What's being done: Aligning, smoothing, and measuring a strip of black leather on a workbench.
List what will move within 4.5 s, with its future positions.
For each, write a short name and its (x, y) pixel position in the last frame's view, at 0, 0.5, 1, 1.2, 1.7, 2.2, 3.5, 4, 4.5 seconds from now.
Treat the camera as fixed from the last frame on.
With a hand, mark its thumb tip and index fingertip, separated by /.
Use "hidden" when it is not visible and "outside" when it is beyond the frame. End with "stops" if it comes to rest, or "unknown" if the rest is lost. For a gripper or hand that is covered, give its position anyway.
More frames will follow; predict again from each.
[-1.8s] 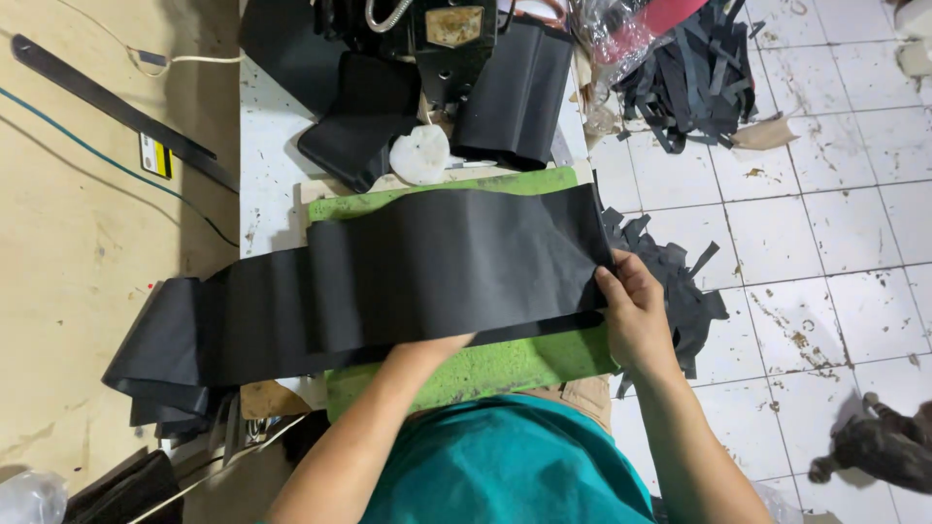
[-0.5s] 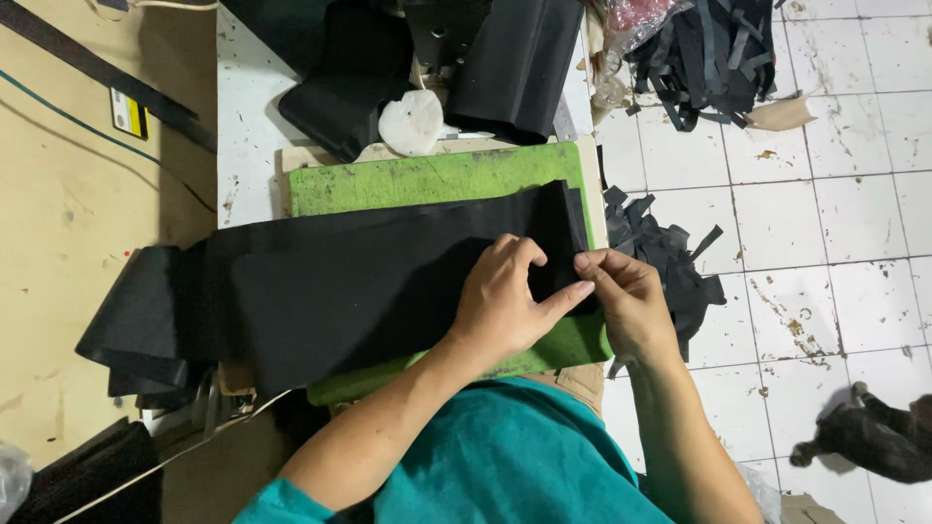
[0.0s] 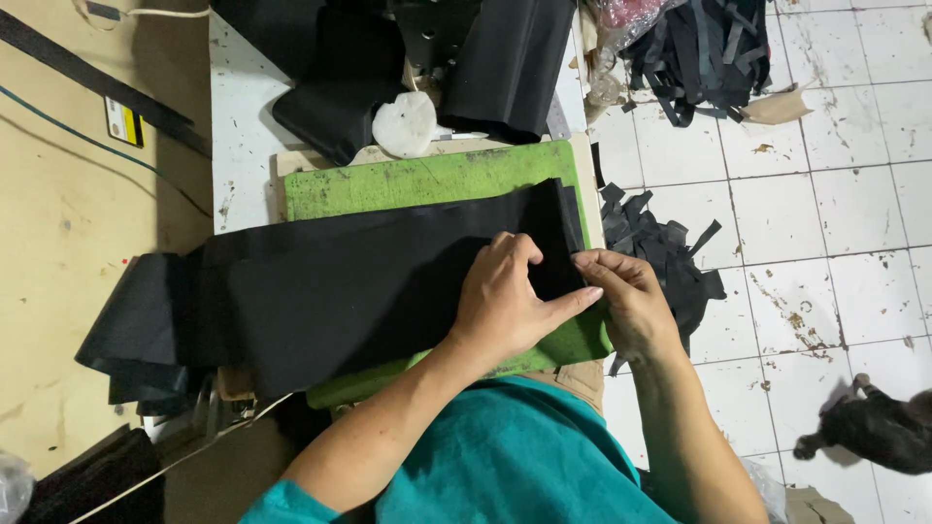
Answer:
long black leather strip: (347, 295) (345, 296) (345, 297) (346, 297) (349, 298) (379, 287) (351, 294) (351, 294) (358, 303)
left hand: (590, 302)/(538, 267) (588, 306)/(537, 269) (586, 311)/(536, 268) (587, 311)/(537, 269) (563, 292)/(537, 274) (204, 308)/(189, 294) (176, 350)/(126, 299) unknown
right hand: (580, 256)/(574, 268) (575, 255)/(567, 264) (576, 252)/(567, 264) (576, 252)/(569, 263) (570, 262)/(566, 270) (577, 266)/(578, 273) (574, 265)/(580, 271) (583, 267)/(588, 270) (590, 274)/(573, 259)

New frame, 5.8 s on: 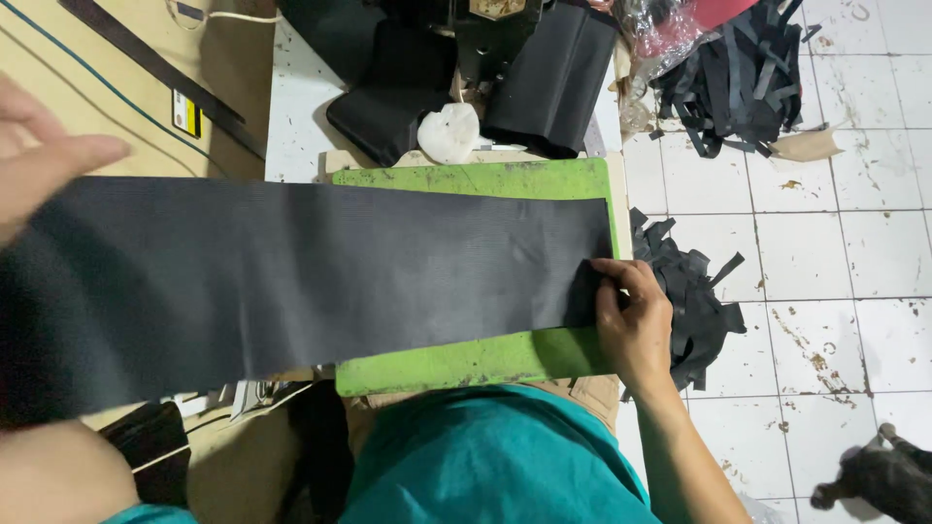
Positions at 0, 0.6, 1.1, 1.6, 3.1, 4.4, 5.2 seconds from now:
long black leather strip: (335, 277) (379, 279) (370, 287) (381, 281) (387, 284) (385, 278) (393, 275)
left hand: (101, 135)/(66, 147) (211, 218)/(171, 233) (208, 222)/(156, 242) (228, 206)/(200, 208) (314, 376)/(296, 244) (474, 310)/(474, 239) (541, 263)/(540, 224)
right hand: (607, 291)/(595, 266) (604, 288)/(600, 269) (600, 293)/(601, 263) (602, 288)/(602, 264) (605, 290)/(606, 265) (596, 289)/(598, 263) (596, 328)/(604, 293)

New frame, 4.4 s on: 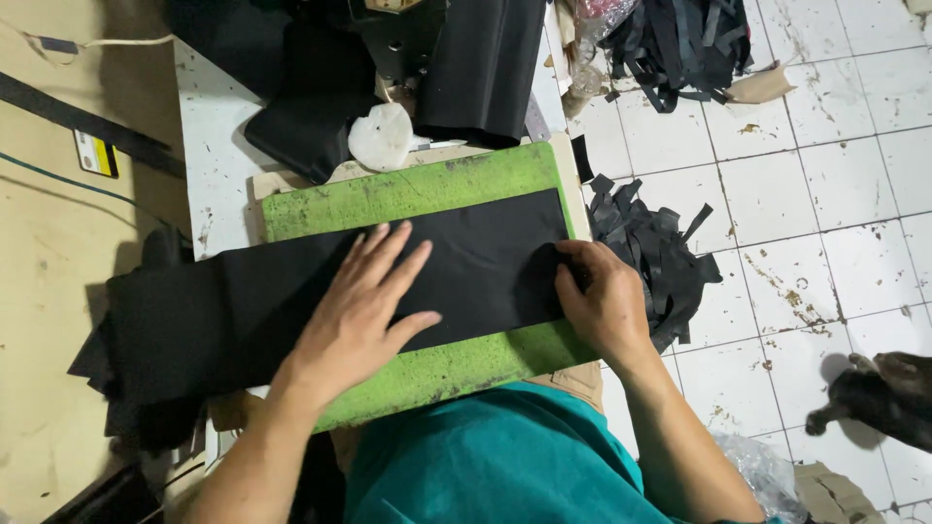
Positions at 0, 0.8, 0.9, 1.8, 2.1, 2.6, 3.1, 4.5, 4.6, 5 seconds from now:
long black leather strip: (342, 298) (351, 293) (351, 292) (335, 299) (344, 306) (330, 312) (360, 296) (356, 301) stops
left hand: (438, 317)/(428, 245) (503, 258)/(496, 217) (502, 257)/(495, 217) (484, 249)/(480, 206) (327, 287)/(281, 242) (434, 286)/(412, 230) (473, 293)/(452, 232) (494, 297)/(466, 239) stops
right hand: (561, 276)/(559, 249) (565, 315)/(569, 280) (566, 317)/(569, 282) (490, 270)/(508, 208) (494, 277)/(512, 211) (503, 277)/(533, 207) (555, 292)/(569, 268) (562, 274)/(575, 252) (561, 271)/(575, 244) (565, 267)/(568, 250)

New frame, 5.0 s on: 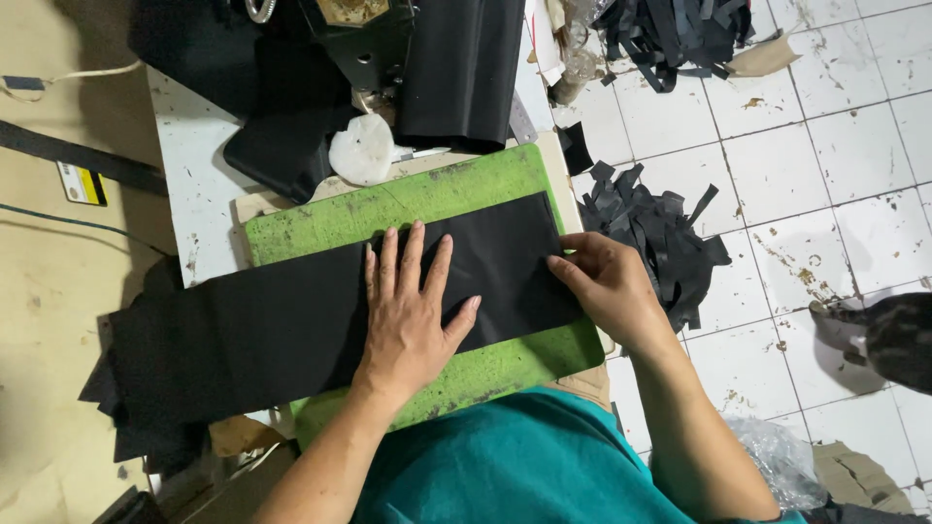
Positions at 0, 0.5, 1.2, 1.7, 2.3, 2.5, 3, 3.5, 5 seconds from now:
long black leather strip: (335, 314) (337, 315) (330, 315) (332, 316) (315, 325) (313, 325) (310, 325) (298, 328) (353, 314)
left hand: (477, 300)/(446, 239) (465, 282)/(435, 231) (470, 285)/(442, 228) (482, 287)/(452, 228) (220, 345)/(172, 326) (269, 441)/(191, 372) (272, 432)/(211, 351) (183, 396)/(167, 382) (345, 290)/(317, 245)
right hand: (551, 264)/(555, 245) (553, 268)/(559, 229) (559, 263)/(560, 233) (506, 253)/(506, 208) (455, 271)/(451, 217) stops

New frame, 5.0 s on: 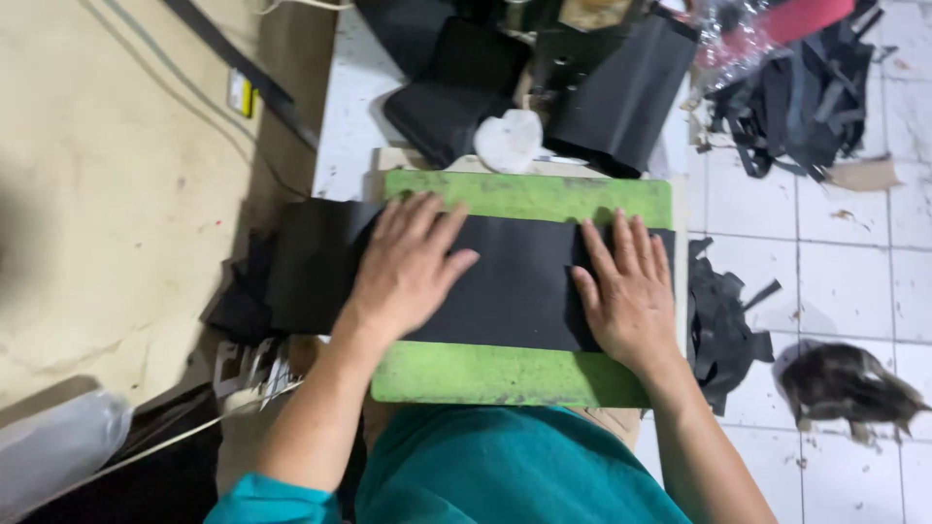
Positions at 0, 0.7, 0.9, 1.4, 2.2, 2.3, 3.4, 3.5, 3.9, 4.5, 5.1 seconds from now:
long black leather strip: (466, 279) (450, 277) (447, 275) (454, 278) (464, 282) (465, 284) (473, 280) stops
left hand: (474, 254)/(463, 206) (309, 201)/(274, 222) (315, 191)/(275, 220) (563, 298)/(579, 246) (566, 308)/(575, 250) (569, 309)/(572, 249) (570, 306)/(574, 246) (571, 306)/(575, 246) (565, 296)/(561, 237) (536, 270)/(524, 223) (549, 275)/(530, 225)
right hand: (572, 272)/(584, 221) (570, 271)/(581, 221) (569, 270)/(578, 220) (572, 273)/(583, 223) (653, 317)/(663, 302) (657, 315)/(663, 300) (662, 301)/(676, 285) (669, 306)/(669, 299) (657, 313)/(662, 309) (646, 310)/(655, 297) (660, 309)/(664, 291)

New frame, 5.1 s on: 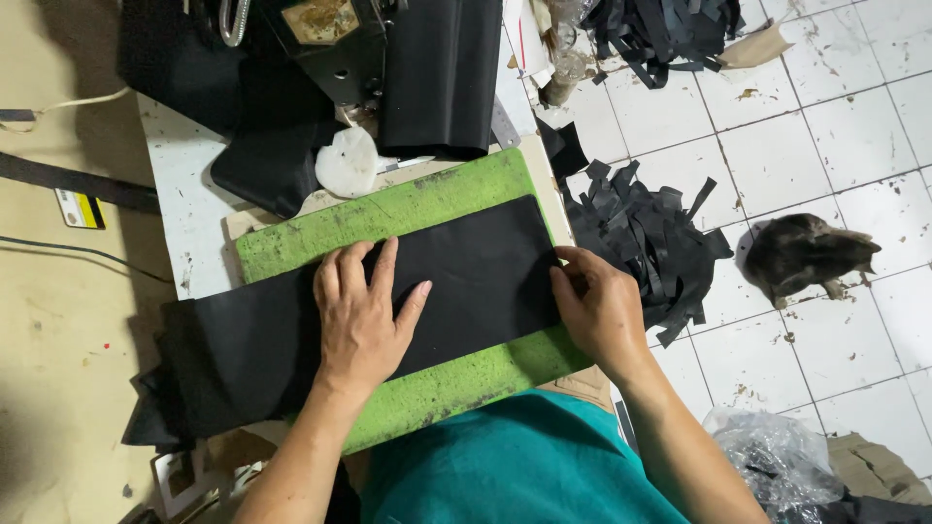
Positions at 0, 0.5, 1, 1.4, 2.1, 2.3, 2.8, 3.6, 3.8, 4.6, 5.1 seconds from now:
right hand: (555, 273)/(556, 252) (554, 274)/(555, 252) (554, 270)/(552, 253) (553, 259)/(550, 254) (557, 266)/(554, 257) (556, 267)/(552, 255) (547, 262)/(542, 251) (545, 274)/(551, 248) (542, 272)/(552, 249) (545, 263)/(553, 230) (523, 263)/(529, 246)

